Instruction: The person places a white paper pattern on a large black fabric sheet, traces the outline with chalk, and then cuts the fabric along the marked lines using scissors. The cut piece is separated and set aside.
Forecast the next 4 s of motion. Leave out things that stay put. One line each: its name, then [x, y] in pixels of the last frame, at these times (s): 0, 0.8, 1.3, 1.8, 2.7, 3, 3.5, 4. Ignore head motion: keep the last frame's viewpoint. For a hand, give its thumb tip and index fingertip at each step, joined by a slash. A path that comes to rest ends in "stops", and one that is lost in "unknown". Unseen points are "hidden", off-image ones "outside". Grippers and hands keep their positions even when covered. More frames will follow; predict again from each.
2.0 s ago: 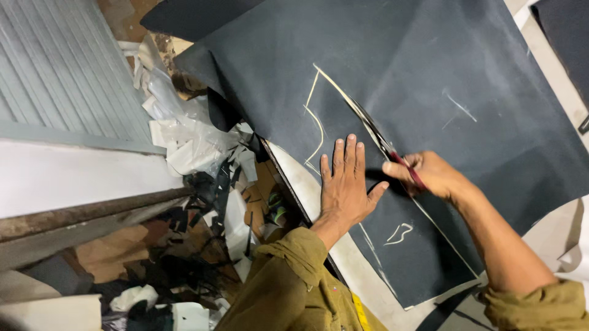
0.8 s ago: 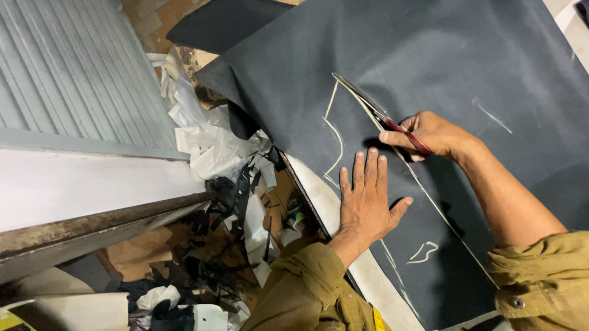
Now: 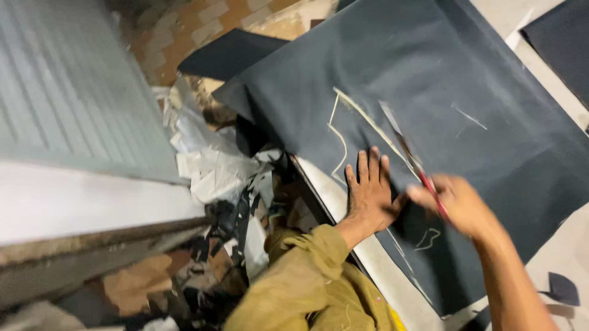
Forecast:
red-handled scissors: [414, 164] [318, 208] [319, 238] [309, 206] [310, 178] [314, 175] [317, 157] [307, 231]
left hand: [406, 193]/[383, 156] [376, 162]/[380, 155] [365, 147]/[382, 170] [363, 145]/[382, 168] [361, 152]/[379, 176] [353, 149]/[378, 178] [356, 151]/[382, 178] [369, 161]/[384, 172]
right hand: [408, 193]/[428, 207] [305, 231]/[304, 246] [327, 275]/[298, 275] [288, 228]/[296, 246] [292, 193]/[294, 216] [291, 187]/[296, 209] [295, 161]/[298, 187] [285, 252]/[297, 266]

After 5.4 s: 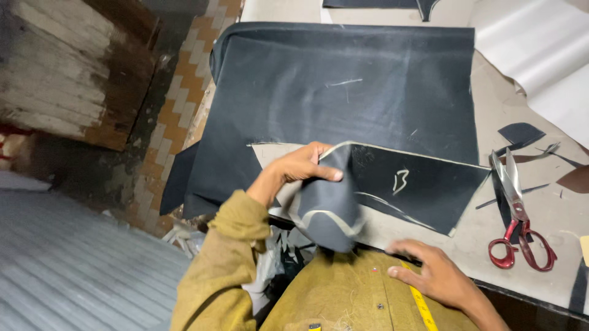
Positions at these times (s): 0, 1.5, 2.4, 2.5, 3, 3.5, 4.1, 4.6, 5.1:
red-handled scissors: [515, 210] [515, 210] [515, 210] [515, 210] [553, 220] [504, 240] [485, 239] [477, 245] [468, 251]
chalk-outlined black fabric panel marked B: [377, 188] [335, 195] [333, 195] [332, 194] [330, 194] stops
left hand: [339, 179]/[343, 168] [268, 182]/[258, 182] [410, 252]/[418, 233] [412, 252]/[417, 233] [418, 252]/[426, 231] [418, 244]/[428, 230] [418, 244]/[429, 231] [413, 247]/[428, 232] [409, 252]/[423, 229]
right hand: [392, 272]/[392, 245] [425, 240]/[441, 220] [445, 244]/[452, 230] [490, 251]/[510, 242] [554, 262]/[561, 263] [533, 263]/[557, 263] [502, 266]/[533, 267] [489, 268]/[518, 276] [476, 271]/[503, 284]

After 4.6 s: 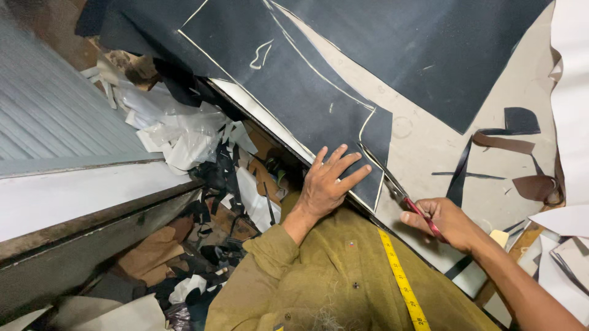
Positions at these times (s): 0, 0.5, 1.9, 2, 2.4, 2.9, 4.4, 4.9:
red-handled scissors: [403, 195] [393, 197] [336, 213] [330, 207] [323, 208] [319, 204] [407, 163] [408, 164]
chalk-outlined black fabric panel marked B: [290, 90] [290, 90] [277, 73] [277, 73] [277, 73] [275, 74] [291, 115] [290, 112]
left hand: [348, 175]/[370, 167] [342, 178]/[367, 162] [327, 167]/[357, 153] [328, 166]/[356, 152] [327, 161]/[356, 149] [331, 161]/[357, 150] [330, 210]/[359, 193] [323, 141]/[309, 116]
right hand: [399, 217]/[416, 231] [388, 215]/[401, 232] [336, 190]/[324, 203] [332, 189]/[319, 199] [331, 185]/[316, 195] [324, 180]/[313, 186] [415, 186]/[428, 195] [414, 187]/[427, 196]

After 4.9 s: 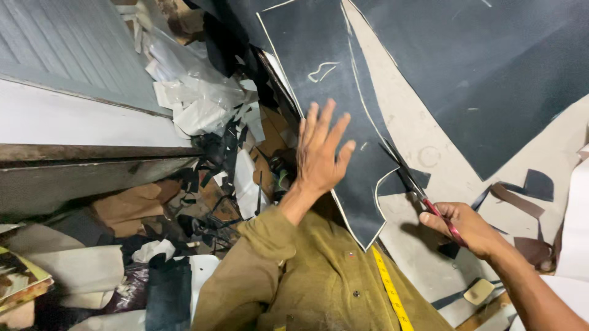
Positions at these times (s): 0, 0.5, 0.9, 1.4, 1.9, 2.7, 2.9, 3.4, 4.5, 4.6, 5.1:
red-handled scissors: [421, 195] [422, 198] [421, 201] [405, 177] [396, 164] [380, 150] [378, 146] [374, 131] [367, 85] [368, 86] [420, 86]
chalk-outlined black fabric panel marked B: [331, 110] [329, 112] [331, 111] [331, 112] [331, 113] [328, 102] [328, 104] [330, 95] [327, 84] [326, 87] [335, 91]
left hand: [354, 148]/[349, 121] [352, 124]/[341, 89] [353, 125]/[343, 91] [353, 124]/[344, 90] [352, 122]/[343, 89] [342, 125]/[331, 90] [326, 120]/[331, 86] [327, 120]/[331, 51] [324, 118]/[338, 36] [324, 118]/[338, 36] [330, 109]/[332, 39]
right hand: [420, 218]/[429, 230] [419, 219]/[429, 230] [418, 221]/[431, 235] [398, 198]/[417, 214] [384, 177]/[396, 195] [367, 161]/[379, 178] [363, 158]/[378, 178] [358, 143]/[375, 162] [349, 98]/[365, 117] [349, 100]/[367, 119] [390, 109]/[408, 115]

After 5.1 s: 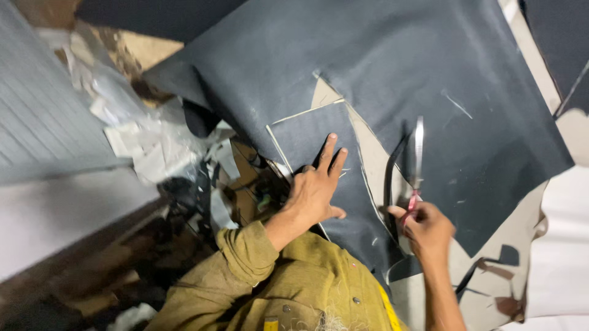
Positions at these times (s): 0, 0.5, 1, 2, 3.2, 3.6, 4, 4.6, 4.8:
red-handled scissors: [416, 184] [436, 190] [436, 190] [436, 190] [436, 190] [433, 192] [423, 199] [460, 294] [484, 279]
chalk-outlined black fabric panel marked B: [341, 188] [323, 190] [343, 198] [374, 209] [578, 79] stops
long thin black fabric strip: [388, 184] [388, 184] [388, 184] [388, 184] [388, 184] [388, 184] [352, 198] hidden hidden
left hand: [340, 211]/[339, 147] [308, 149]/[298, 100] [342, 175]/[333, 148] [360, 175]/[358, 159] [442, 61]/[460, 33] [347, 176]/[365, 141] [372, 187]/[387, 182] [217, 198]/[219, 181] [271, 208]/[265, 187]
right hand: [394, 209]/[409, 213] [361, 277]/[380, 272] [413, 297]/[424, 281] [464, 318]/[466, 310] [531, 234]/[543, 230] [429, 220]/[442, 213] [407, 218]/[418, 225] [433, 300]/[433, 304] [461, 290]/[470, 293]

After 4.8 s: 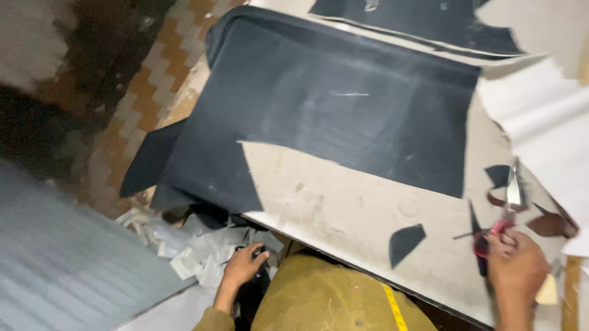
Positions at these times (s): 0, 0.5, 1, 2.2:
left hand: [272, 252]/[264, 238] [306, 236]/[300, 231] [263, 218]/[270, 215] [305, 173]/[296, 163]
right hand: [490, 235]/[503, 233] [493, 265]/[506, 253] [480, 254]/[489, 247] [540, 299]/[559, 293]

